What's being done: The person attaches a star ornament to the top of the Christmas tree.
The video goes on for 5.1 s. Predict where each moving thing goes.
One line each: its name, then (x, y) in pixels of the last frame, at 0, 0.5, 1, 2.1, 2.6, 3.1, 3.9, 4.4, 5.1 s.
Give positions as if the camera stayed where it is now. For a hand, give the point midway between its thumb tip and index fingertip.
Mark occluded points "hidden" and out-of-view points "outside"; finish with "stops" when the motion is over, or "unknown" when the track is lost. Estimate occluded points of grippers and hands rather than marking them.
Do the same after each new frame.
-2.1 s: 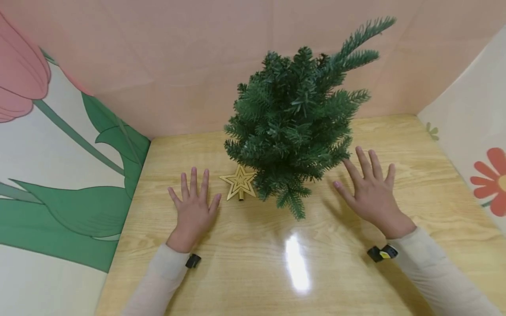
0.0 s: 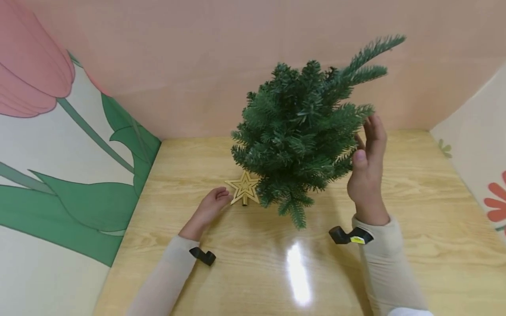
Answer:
gold star tree topper: (245, 188) (245, 188) (245, 187) (245, 188) (242, 188) (240, 187) (227, 169) (218, 155) (209, 132)
left hand: (238, 191) (244, 194) (247, 196) (246, 198) (242, 196) (239, 195) (228, 183) (219, 171) (211, 151)
right hand: (377, 131) (378, 122) (383, 119) (376, 123) (367, 127) stops

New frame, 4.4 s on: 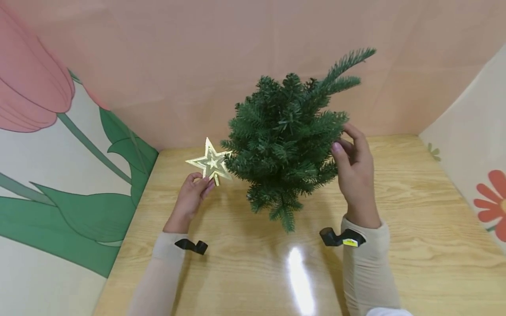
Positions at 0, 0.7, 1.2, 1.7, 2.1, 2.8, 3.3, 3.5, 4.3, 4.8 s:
gold star tree topper: (212, 162) (202, 141) (199, 133) (201, 134) (201, 133) (200, 130) (199, 128) (199, 126) (202, 125) (203, 125)
left hand: (214, 178) (205, 159) (202, 152) (204, 146) (208, 146) (206, 143) (206, 141) (206, 140) stops

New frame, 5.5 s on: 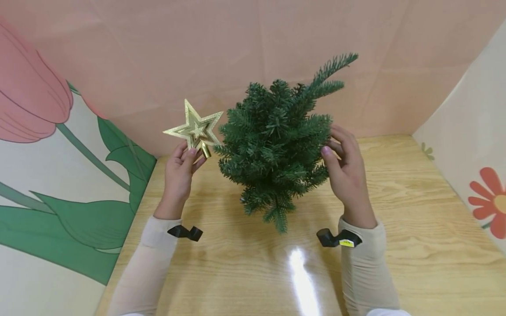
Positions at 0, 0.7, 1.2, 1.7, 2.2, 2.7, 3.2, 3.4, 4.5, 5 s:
gold star tree topper: (196, 129) (191, 123) (193, 116) (194, 110) (190, 106) (191, 104) (192, 99) (191, 98) (192, 85) (187, 77)
left hand: (204, 142) (199, 136) (200, 129) (201, 124) (199, 120) (199, 119) (199, 115) (199, 114) (198, 102) (195, 98)

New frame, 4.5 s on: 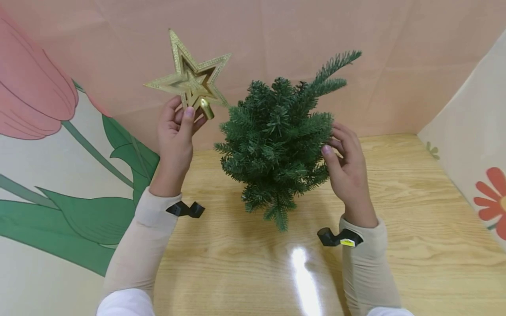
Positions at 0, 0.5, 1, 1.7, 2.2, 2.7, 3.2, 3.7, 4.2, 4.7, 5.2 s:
gold star tree topper: (194, 83) (189, 75) (195, 62) (197, 54) (200, 46) (212, 43) (224, 36) (233, 29) (241, 18) (256, 11) (261, 25)
left hand: (200, 100) (197, 96) (202, 85) (203, 79) (206, 71) (214, 68) (226, 63) (234, 58) (239, 50) (252, 41) (257, 50)

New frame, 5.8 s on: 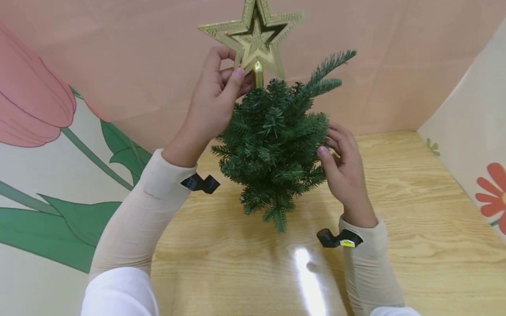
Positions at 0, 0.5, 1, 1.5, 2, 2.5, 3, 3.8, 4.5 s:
gold star tree topper: (256, 39) (251, 40) (251, 42) (251, 41) (247, 42) (249, 48) (249, 51) (250, 55) (251, 57)
left hand: (250, 64) (247, 67) (246, 67) (250, 65) (251, 65) (251, 69) (250, 71) stops

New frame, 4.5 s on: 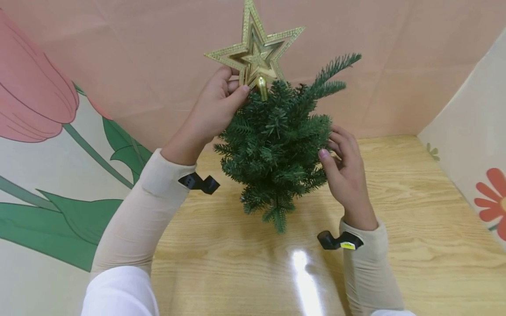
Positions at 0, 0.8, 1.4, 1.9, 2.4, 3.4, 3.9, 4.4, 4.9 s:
left hand: (256, 75) (257, 81) (256, 83) (257, 83) (258, 84) (257, 84) (258, 82) (259, 69) (251, 66)

